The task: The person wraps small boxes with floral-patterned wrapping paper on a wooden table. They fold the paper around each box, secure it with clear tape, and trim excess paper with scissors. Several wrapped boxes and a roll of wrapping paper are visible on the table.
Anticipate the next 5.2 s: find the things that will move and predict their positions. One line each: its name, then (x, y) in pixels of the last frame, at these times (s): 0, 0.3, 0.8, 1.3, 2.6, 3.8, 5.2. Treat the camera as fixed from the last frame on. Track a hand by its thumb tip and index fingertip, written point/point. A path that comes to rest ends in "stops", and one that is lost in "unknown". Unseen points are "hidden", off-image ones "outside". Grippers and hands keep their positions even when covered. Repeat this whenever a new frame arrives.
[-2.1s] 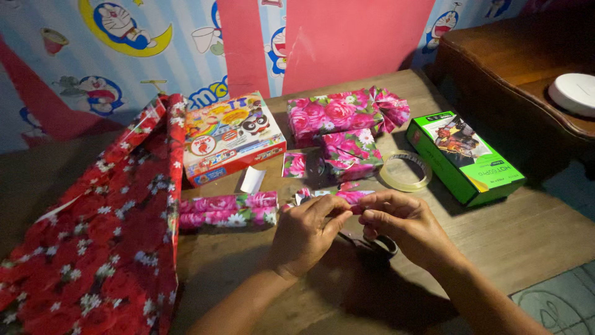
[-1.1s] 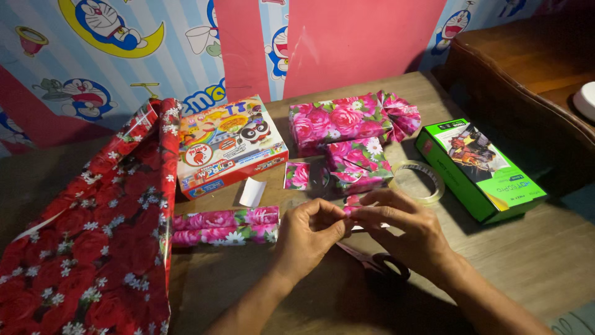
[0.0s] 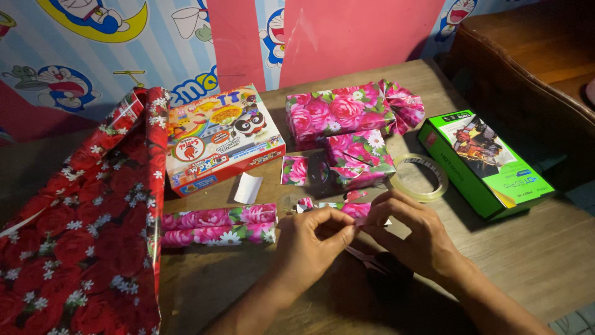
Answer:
black-handled scissors: (374, 263) (374, 263) (374, 263) (374, 263) (394, 260) hidden hidden
small strip of pink floral paper: (363, 223) (365, 223) (364, 223) (367, 226) (342, 217) (351, 216) (352, 214)
left hand: (353, 229)/(351, 222) (350, 230)/(347, 221) (357, 234)/(352, 233) (362, 235)/(361, 235) (328, 216)/(336, 233) (344, 224)/(345, 229) (344, 223)/(345, 228)
right hand: (369, 231)/(372, 220) (366, 237)/(366, 220) (374, 224)/(362, 196) (384, 210)/(375, 189) (387, 240)/(358, 199) (371, 225)/(359, 205) (378, 218)/(368, 198)

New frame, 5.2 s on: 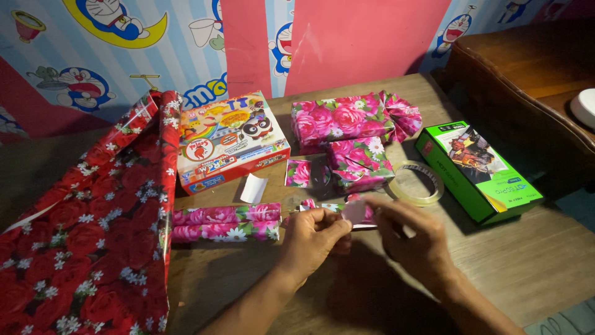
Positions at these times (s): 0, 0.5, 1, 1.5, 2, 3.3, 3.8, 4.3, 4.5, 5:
black-handled scissors: hidden (399, 248) (394, 249) (397, 205) (357, 172) hidden (370, 219) (369, 225) (365, 224) (369, 230)
small strip of pink floral paper: (354, 213) (356, 225) (357, 230) (344, 216) (328, 190) (340, 191) (337, 190) (340, 187) (342, 191) (340, 193)
left hand: (347, 222)/(347, 227) (343, 231)/(342, 223) (345, 227)/(350, 209) (342, 216)/(338, 209) (321, 191)/(326, 190) (329, 190)/(336, 196) (330, 188)/(330, 194) (330, 191)/(333, 196) (334, 193)/(335, 198) (336, 198)/(333, 203)
right hand: (379, 218)/(370, 198) (381, 211)/(367, 237) (373, 233)/(370, 241) (378, 211)/(380, 217) (356, 182)/(354, 167) (355, 190)/(349, 176) (359, 194)/(360, 194) (353, 202)/(360, 206) (354, 202)/(356, 203) (350, 194)/(346, 207)

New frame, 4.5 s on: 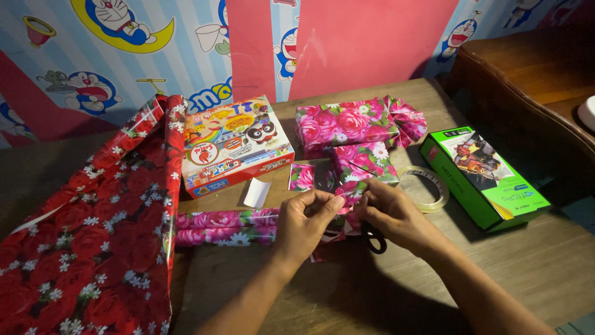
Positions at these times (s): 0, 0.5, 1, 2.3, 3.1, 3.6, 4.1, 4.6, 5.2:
black-handled scissors: (371, 232) (374, 237) (376, 234) (384, 234) (391, 225) (386, 235) (395, 227) (390, 222) (391, 223)
small strip of pink floral paper: (348, 197) (346, 199) (352, 196) (351, 200) (348, 202) (352, 198) (348, 194) (350, 200) (333, 183)
left hand: (339, 199)/(341, 205) (342, 204)/(339, 210) (346, 206)/(341, 212) (345, 209)/(343, 212) (341, 206)/(341, 209) (344, 207)/(342, 211) (341, 204)/(341, 208) (349, 206)/(343, 208) (329, 195)/(317, 166)
right hand: (359, 209)/(361, 209) (356, 201)/(352, 213) (362, 195)/(359, 220) (371, 182)/(368, 214) (391, 170)/(385, 202) (373, 186)/(368, 217) (383, 171)/(385, 204) (368, 193)/(365, 201) (370, 190)/(366, 195)

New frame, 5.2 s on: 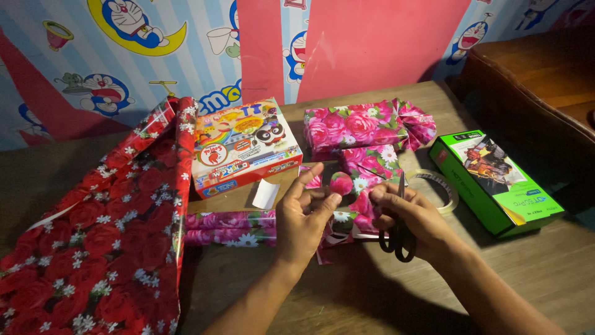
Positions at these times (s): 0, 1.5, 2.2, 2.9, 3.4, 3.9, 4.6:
black-handled scissors: (399, 224) (385, 228) (387, 227) (388, 236) (387, 238) (392, 256) (393, 231)
small strip of pink floral paper: (341, 184) (336, 188) (332, 198) (347, 193) (349, 205) (346, 204) (354, 205)
left hand: (337, 196)/(325, 167) (343, 202)/(318, 169) (338, 208)/(333, 196) (345, 212)/(341, 207) (349, 208)/(347, 203) (349, 210)/(346, 210) (348, 202)/(347, 207)
right hand: (378, 192)/(374, 197) (361, 199)/(358, 200) (368, 197)/(370, 208) (362, 203)/(366, 217) (359, 214)/(353, 217) (354, 220)/(357, 224) (366, 202)/(362, 206)

